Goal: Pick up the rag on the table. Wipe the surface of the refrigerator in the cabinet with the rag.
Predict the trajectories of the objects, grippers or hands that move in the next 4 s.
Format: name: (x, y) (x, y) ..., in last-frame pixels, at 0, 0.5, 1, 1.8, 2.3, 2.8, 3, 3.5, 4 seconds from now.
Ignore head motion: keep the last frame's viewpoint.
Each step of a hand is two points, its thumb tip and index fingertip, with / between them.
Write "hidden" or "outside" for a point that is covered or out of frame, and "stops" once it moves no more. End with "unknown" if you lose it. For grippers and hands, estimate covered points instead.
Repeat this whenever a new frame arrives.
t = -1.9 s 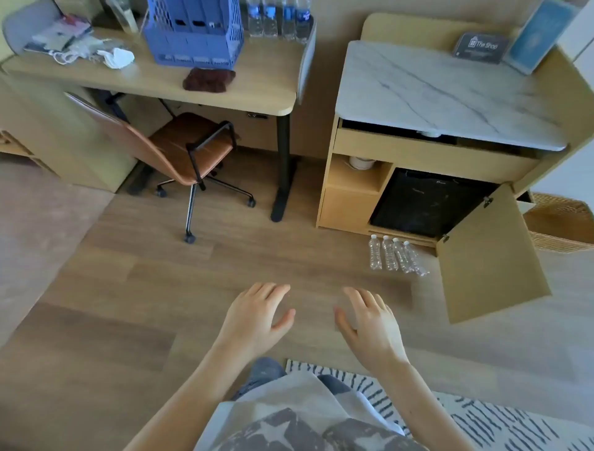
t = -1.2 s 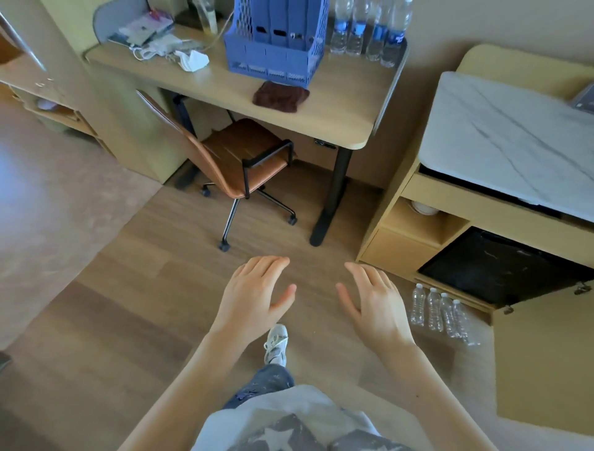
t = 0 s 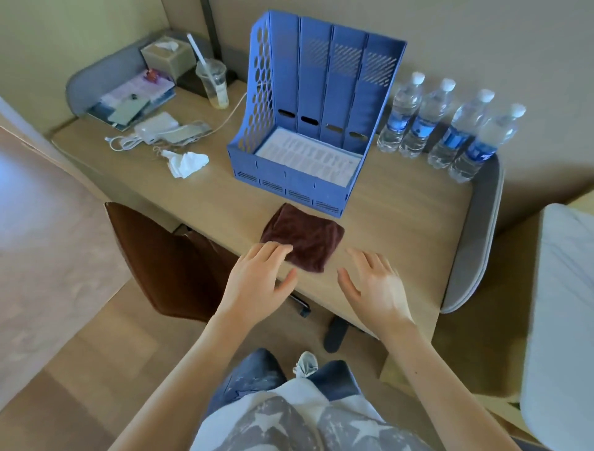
dark brown rag: (303, 236) (303, 236) (295, 238) (299, 241) (328, 249) (453, 444) outside outside hidden
left hand: (293, 267)/(288, 249) (273, 238)/(272, 224) (264, 231)/(265, 224) (269, 225)/(268, 220) (302, 225)/(307, 222) (441, 358)/(448, 348) outside outside outside
right hand: (347, 272)/(353, 261) (313, 241)/(324, 221) (299, 246)/(316, 221) (297, 242)/(307, 224) (331, 245)/(348, 232) (457, 437)/outside outside outside unknown

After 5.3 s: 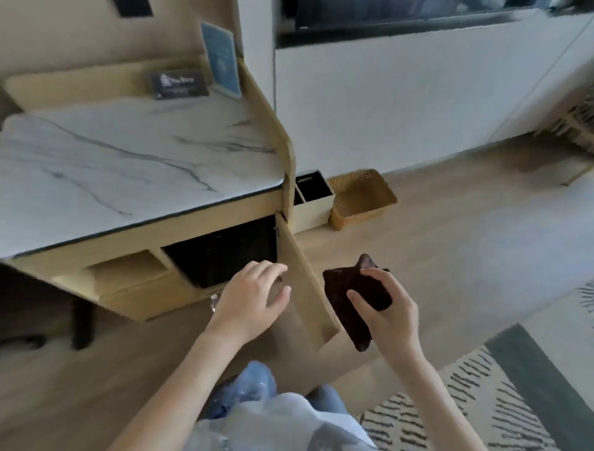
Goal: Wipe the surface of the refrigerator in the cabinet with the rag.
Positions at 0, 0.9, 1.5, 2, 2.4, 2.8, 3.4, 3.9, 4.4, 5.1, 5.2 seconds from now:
dark brown rag: (355, 298) (195, 247) (214, 282) (230, 287) (225, 284) (224, 285) (222, 284) (230, 267) (239, 249) (230, 252) (234, 248)
left hand: (288, 286)/(285, 272) (146, 267)/(146, 257) (193, 286)/(194, 282) (213, 289)/(212, 281) (216, 287)/(211, 270) (220, 289)/(217, 280) (219, 284)/(217, 280) (200, 257)/(187, 240) (195, 248)/(188, 238) (192, 250)/(187, 242) (190, 251)/(187, 242)
right hand: (350, 294)/(363, 274) (193, 243)/(196, 226) (213, 281)/(213, 270) (228, 283)/(229, 275) (225, 281)/(224, 274) (220, 282)/(219, 275) (217, 288)/(214, 276) (230, 269)/(236, 259) (236, 248)/(243, 246) (227, 249)/(233, 243) (231, 244)/(238, 239)

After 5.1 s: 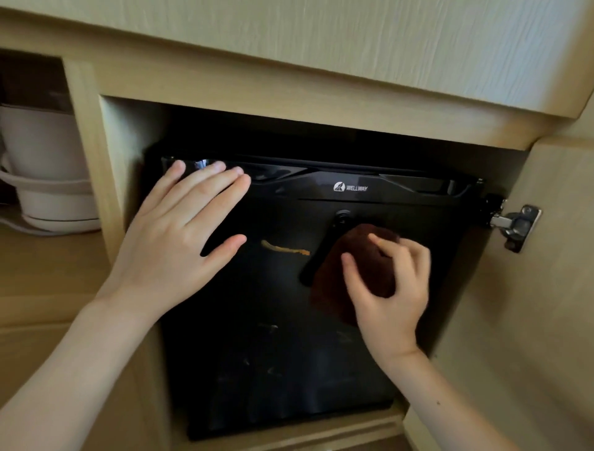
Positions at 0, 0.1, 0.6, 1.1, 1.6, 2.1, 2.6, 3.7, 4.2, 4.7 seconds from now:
dark brown rag: (355, 272) (375, 254) (330, 274) (304, 290) (303, 287) (295, 280) (271, 278) (247, 333) (241, 352) (238, 358)
left hand: (239, 222)/(240, 169) (233, 223)/(240, 171) (214, 228)/(240, 172) (212, 226)/(227, 173) (193, 230)/(206, 181) (186, 234)/(195, 182) (178, 235)/(198, 185) (182, 253)/(199, 211) (181, 259)/(201, 215) (180, 258)/(202, 215)
right hand: (352, 255)/(372, 239) (375, 229)/(396, 222) (321, 261)/(344, 238) (294, 279)/(313, 253) (291, 280)/(311, 251) (281, 276)/(301, 245) (259, 276)/(275, 240) (241, 343)/(239, 311) (239, 369)/(231, 335) (236, 375)/(227, 342)

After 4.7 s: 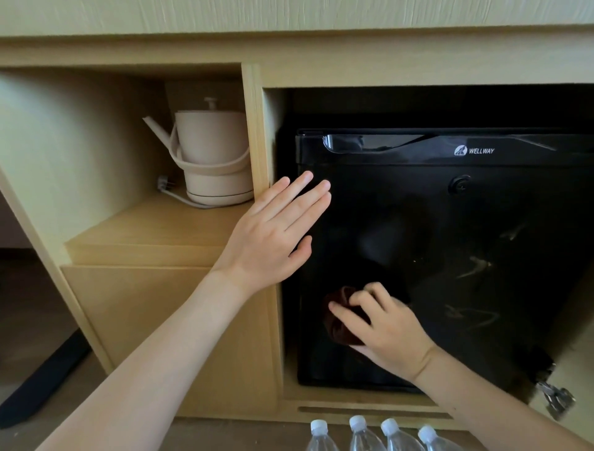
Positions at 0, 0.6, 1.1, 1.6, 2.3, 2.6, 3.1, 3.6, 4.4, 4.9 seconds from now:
dark brown rag: (346, 316) (362, 277) (358, 293) (355, 299) (348, 317) (383, 265) (483, 249) (487, 214) (539, 249) (545, 278)
left hand: (304, 223)/(323, 185) (315, 253)/(336, 204) (313, 253)/(332, 210) (305, 263)/(325, 226) (305, 264)/(321, 229) (329, 246)/(345, 201) (391, 232)/(409, 184) (410, 231)/(426, 184) (396, 235)/(410, 197) (381, 243)/(394, 208)
right hand: (345, 331)/(337, 300) (355, 273)/(359, 244) (347, 289)/(350, 264) (344, 299)/(351, 271) (338, 318)/(343, 295) (370, 256)/(392, 232) (472, 233)/(499, 221) (484, 195)/(514, 181) (545, 220)/(575, 224) (554, 249)/(583, 258)

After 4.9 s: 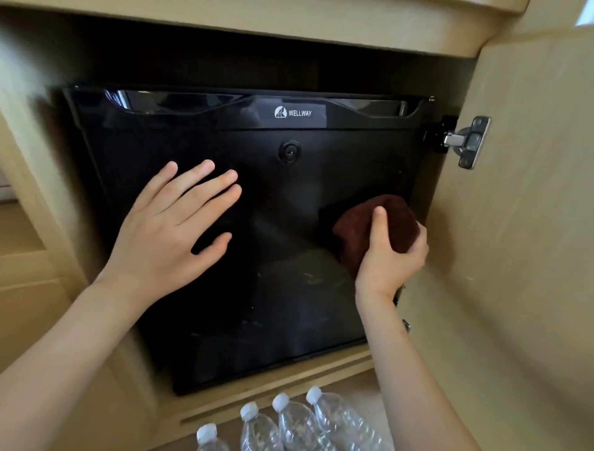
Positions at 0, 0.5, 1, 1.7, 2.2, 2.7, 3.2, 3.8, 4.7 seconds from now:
dark brown rag: (374, 232) (364, 225) (316, 205) (390, 168) (389, 179) (372, 201) (370, 204) (359, 242) (263, 242)
left hand: (224, 222)/(231, 181) (225, 220)/(233, 181) (226, 224)/(234, 184) (223, 228)/(231, 184) (226, 227)/(236, 184) (228, 224)/(235, 184) (227, 223)/(236, 182) (227, 221)/(233, 181) (195, 214)/(208, 177)
right hand: (377, 207)/(397, 211) (371, 203)/(391, 204) (310, 189)/(336, 173) (400, 139)/(417, 143) (398, 153)/(417, 155) (380, 180)/(410, 164) (391, 189)/(400, 174) (357, 225)/(387, 214) (253, 230)/(279, 214)

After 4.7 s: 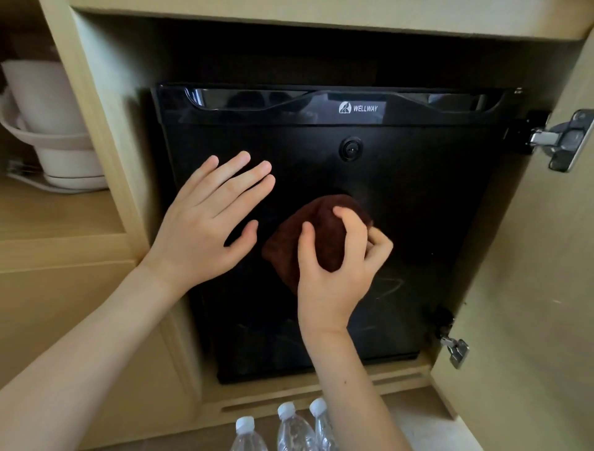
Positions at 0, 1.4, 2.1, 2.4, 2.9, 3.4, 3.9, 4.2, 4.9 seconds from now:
dark brown rag: (316, 240) (374, 251) (399, 295) (414, 241) (433, 243) (420, 308) (423, 256) (442, 205) (425, 256)
left hand: (252, 209)/(267, 172) (327, 236)/(336, 192) (341, 237)/(355, 195) (343, 239)/(356, 196) (343, 238)/(357, 197) (342, 239)/(360, 196) (341, 240)/(359, 196) (341, 240)/(359, 197) (335, 247)/(353, 209)
right hand: (306, 228)/(334, 213) (373, 235)/(406, 228) (405, 275)/(428, 275) (417, 226)/(447, 220) (440, 222)/(467, 218) (430, 289)/(450, 290) (425, 237)/(454, 234) (445, 188)/(481, 180) (426, 241)/(455, 235)

